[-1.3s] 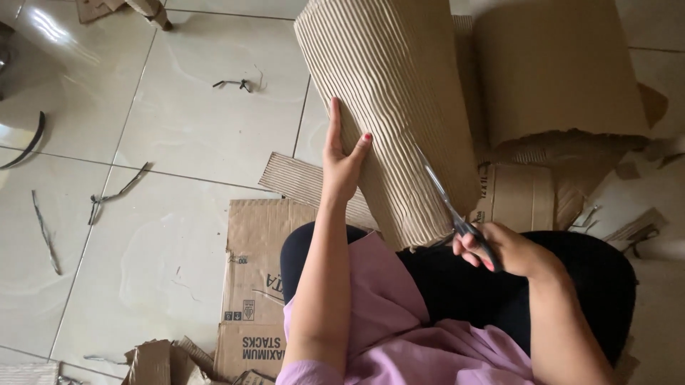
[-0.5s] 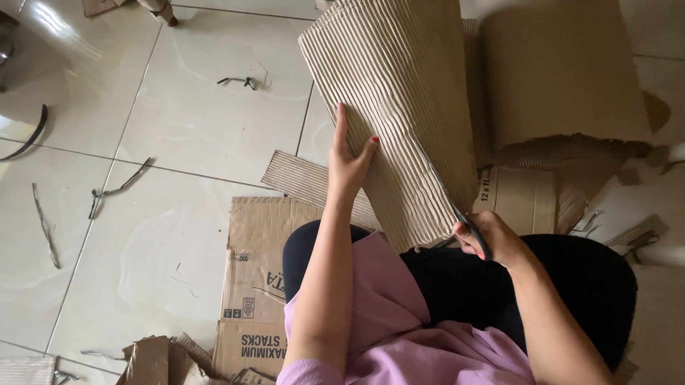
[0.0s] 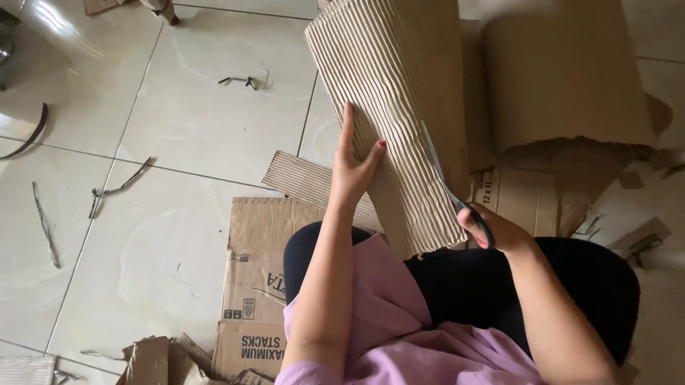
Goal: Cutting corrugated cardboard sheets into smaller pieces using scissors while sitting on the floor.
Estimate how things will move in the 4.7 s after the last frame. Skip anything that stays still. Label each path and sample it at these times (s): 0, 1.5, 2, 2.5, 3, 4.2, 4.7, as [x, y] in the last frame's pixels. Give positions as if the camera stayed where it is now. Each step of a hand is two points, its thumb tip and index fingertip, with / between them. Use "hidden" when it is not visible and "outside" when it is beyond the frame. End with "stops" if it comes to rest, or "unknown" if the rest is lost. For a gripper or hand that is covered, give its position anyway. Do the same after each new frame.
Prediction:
black-handled scissors: [452, 197] [446, 180] [451, 203] [450, 184] [448, 178] [461, 184] [458, 174]
wide corrugated cardboard strip: [385, 134] [398, 137] [400, 148] [406, 168] [402, 170] [430, 201] [425, 194]
left hand: [381, 139]/[343, 99] [397, 150]/[363, 103] [384, 137]/[341, 95] [392, 146]/[358, 102] [400, 148]/[364, 100] stops
right hand: [462, 210]/[469, 238] [442, 189]/[457, 218] [442, 217]/[466, 237] [453, 198]/[469, 226] [446, 196]/[467, 221] [467, 196]/[468, 226] [455, 195]/[473, 215]

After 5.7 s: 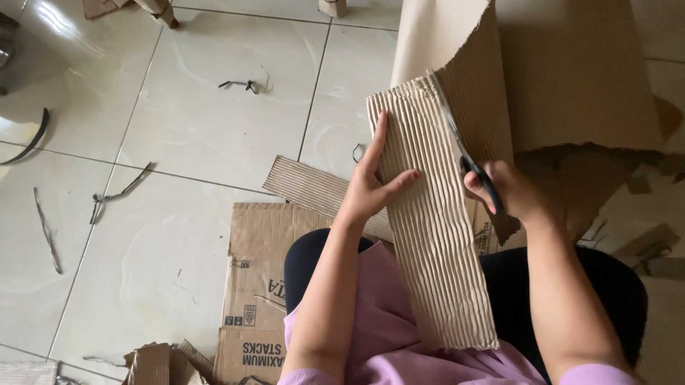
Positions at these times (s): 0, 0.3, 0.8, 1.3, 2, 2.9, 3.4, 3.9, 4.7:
black-handled scissors: [466, 157] [465, 150] [459, 139] [474, 175] [571, 149] [430, 203] [470, 194] [467, 171] [536, 161]
corrugated cardboard roll: [535, 86] [532, 80] [536, 79] [554, 82] [543, 100] [558, 90] [525, 88] [521, 91] [505, 89]
wide corrugated cardboard strip: [433, 214] [432, 216] [431, 221] [419, 206] [360, 188] stops
left hand: [414, 170]/[379, 110] [411, 170]/[379, 111] [413, 170]/[383, 112] [384, 154]/[342, 113] [369, 174]/[329, 140] [428, 156]/[427, 157] [387, 141]/[388, 144] [382, 142]/[384, 145] [382, 143]/[380, 139]
right hand: [462, 177]/[480, 201] [463, 174]/[482, 198] [460, 156]/[479, 182] [466, 202]/[482, 215] [534, 164]/[555, 179] [442, 191]/[449, 193] [462, 204]/[473, 204] [452, 186]/[464, 186] [499, 167]/[510, 164]

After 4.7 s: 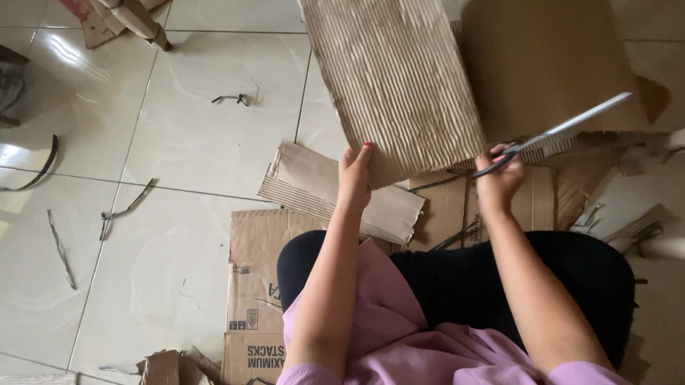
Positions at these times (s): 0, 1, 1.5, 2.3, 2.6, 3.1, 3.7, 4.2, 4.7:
black-handled scissors: [519, 148] [486, 154] [491, 154] [503, 145] [512, 142] [458, 179] [471, 160] [456, 177] [452, 178]
corrugated cardboard roll: [476, 80] [483, 78] [490, 80] [493, 81] [499, 81] [469, 90] [485, 91] [482, 94] [492, 92]
left hand: [367, 142]/[366, 138] [417, 159]/[416, 156] [421, 159]/[419, 158] [416, 149]/[414, 155] [421, 154]/[415, 148] [389, 151]/[394, 146] [404, 162]/[412, 161] [433, 151]/[411, 152] [411, 146]/[406, 166]
right hand: [484, 157]/[494, 153] [460, 168]/[466, 147] [473, 164]/[477, 144] [477, 160]/[482, 144] [480, 161]/[487, 142] [419, 192]/[432, 187] [431, 181]/[443, 179] [450, 167]/[451, 172] [442, 166]/[446, 175]

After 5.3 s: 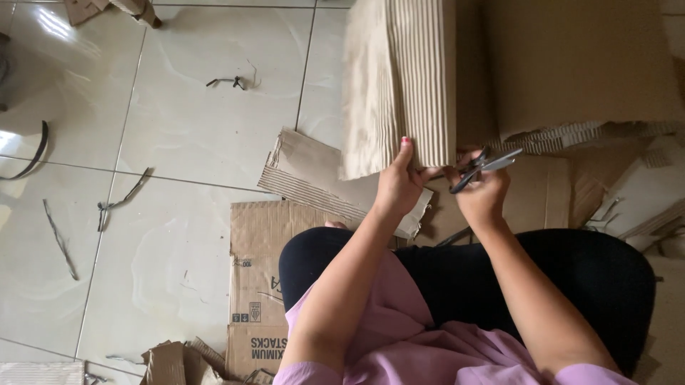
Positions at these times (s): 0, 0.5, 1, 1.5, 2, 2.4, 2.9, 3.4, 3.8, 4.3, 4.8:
black-handled scissors: [478, 168] [585, 145] [483, 160] [448, 156] [446, 149] stops
corrugated cardboard roll: [508, 75] [526, 71] [499, 98] stops
wide corrugated cardboard strip: [340, 185] [340, 185] [340, 185] [340, 185] [323, 171] [312, 169] [319, 139] [378, 132] [355, 133] [371, 146] [374, 152]
narrow corrugated cardboard strip: [318, 197] [318, 197] [318, 197] [318, 197] [314, 197] [308, 194] [338, 174] [370, 153] [400, 134] [424, 144] [430, 140]
black plastic string: [442, 175] [442, 175] [442, 175] [442, 175] [442, 175] hidden hidden hidden [416, 194] [432, 213] [448, 231]
left hand: [403, 146]/[414, 150] [468, 191]/[465, 172] [454, 188]/[445, 164] [440, 205]/[429, 191] [435, 200]/[431, 192] [418, 187]/[414, 182] [384, 154]/[380, 134] [370, 120]/[366, 123] [326, 116]/[317, 112] [330, 115]/[321, 109] [327, 120]/[318, 115]
right hand: [446, 165]/[461, 168] [544, 140]/[554, 139] [454, 168]/[461, 164] [445, 182]/[455, 187] [436, 201]/[422, 189] [419, 205]/[414, 203] [415, 193]/[423, 198] [442, 156]/[427, 156] [439, 192]/[431, 200] [461, 199]/[460, 210] [465, 228]/[467, 226]

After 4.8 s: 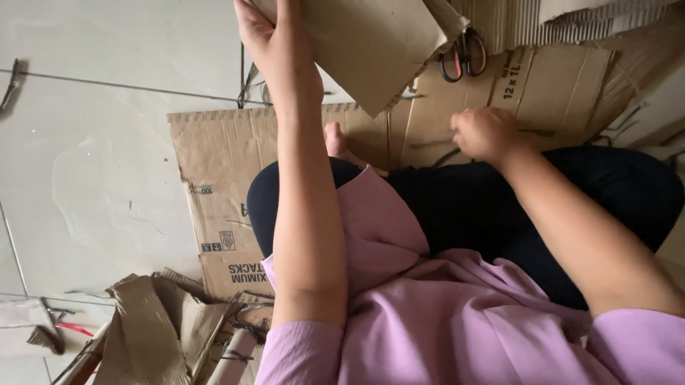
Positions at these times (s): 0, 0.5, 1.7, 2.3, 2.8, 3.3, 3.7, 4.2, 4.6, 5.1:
wide corrugated cardboard strip: [369, 43] [365, 48] [290, 16] outside [358, 65] [294, 55] [250, 205] [136, 115] [102, 235] [122, 217]
narrow corrugated cardboard strip: [446, 19] [448, 21] hidden outside [443, 110] hidden hidden hidden hidden hidden
black plastic string: [439, 142] [539, 128] hidden hidden hidden hidden hidden hidden hidden hidden
black plastic tie strip: [411, 96] [411, 96] [392, 94] [426, 77] [453, 53] [334, 64] [247, 72] [147, 82] [97, 178] [109, 182]
left hand: outside outside outside [276, 3]/outside [367, 86]/[321, 79] [341, 175]/[307, 147] [203, 265]/[181, 266] [200, 275]/[182, 287] [210, 273]/[197, 279] [204, 261]/[191, 268]
right hand: [459, 137]/[461, 135] [462, 114]/[461, 127] [389, 109]/[400, 88] [415, 81]/[420, 113] [454, 55]/[454, 35] [372, 121]/[412, 93] [273, 196]/[251, 139] [183, 142]/[182, 126] [133, 194]/[139, 191] [141, 199]/[145, 188]

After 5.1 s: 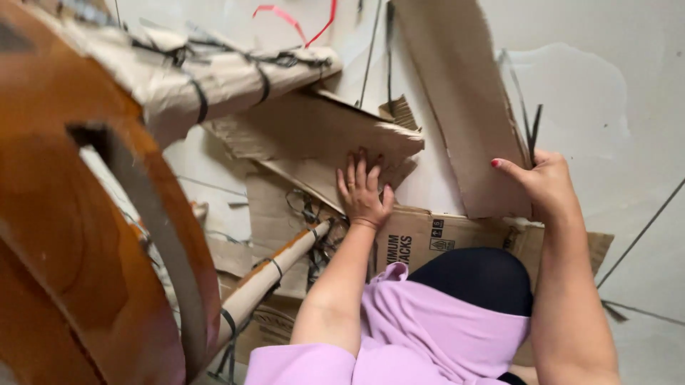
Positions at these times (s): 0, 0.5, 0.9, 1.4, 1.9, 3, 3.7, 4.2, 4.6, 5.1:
wide corrugated cardboard strip: [466, 102] [474, 106] [521, 64] [455, 24] [455, 24] [442, 46] [525, 151] [493, 151] [519, 142] [514, 162]
narrow corrugated cardboard strip: hidden hidden hidden hidden outside hidden hidden [542, 118] [566, 103] hidden
black plastic tie strip: [531, 134] [532, 138] [569, 117] outside [527, 59] [504, 139] [526, 217] [505, 231] [515, 231] [518, 217]
long black plastic string: hidden hidden hidden outside outside [530, 87] [573, 171] [557, 185] [571, 180] [571, 169]
left hand: [389, 188]/[380, 167] [385, 182]/[381, 164] [380, 183]/[376, 163] [376, 193]/[372, 170] [374, 193]/[368, 177] [378, 180]/[373, 164] [424, 197]/[378, 158] [445, 224]/[389, 166] [452, 221]/[392, 165] [438, 238]/[450, 203]
right hand: [495, 163]/[505, 165] [498, 156]/[523, 171] [535, 118]/[566, 130] outside [542, 43]/[543, 54] [478, 146]/[509, 140] [503, 232]/[525, 218] [500, 241]/[515, 228] [510, 239]/[525, 232] [508, 234]/[522, 222]

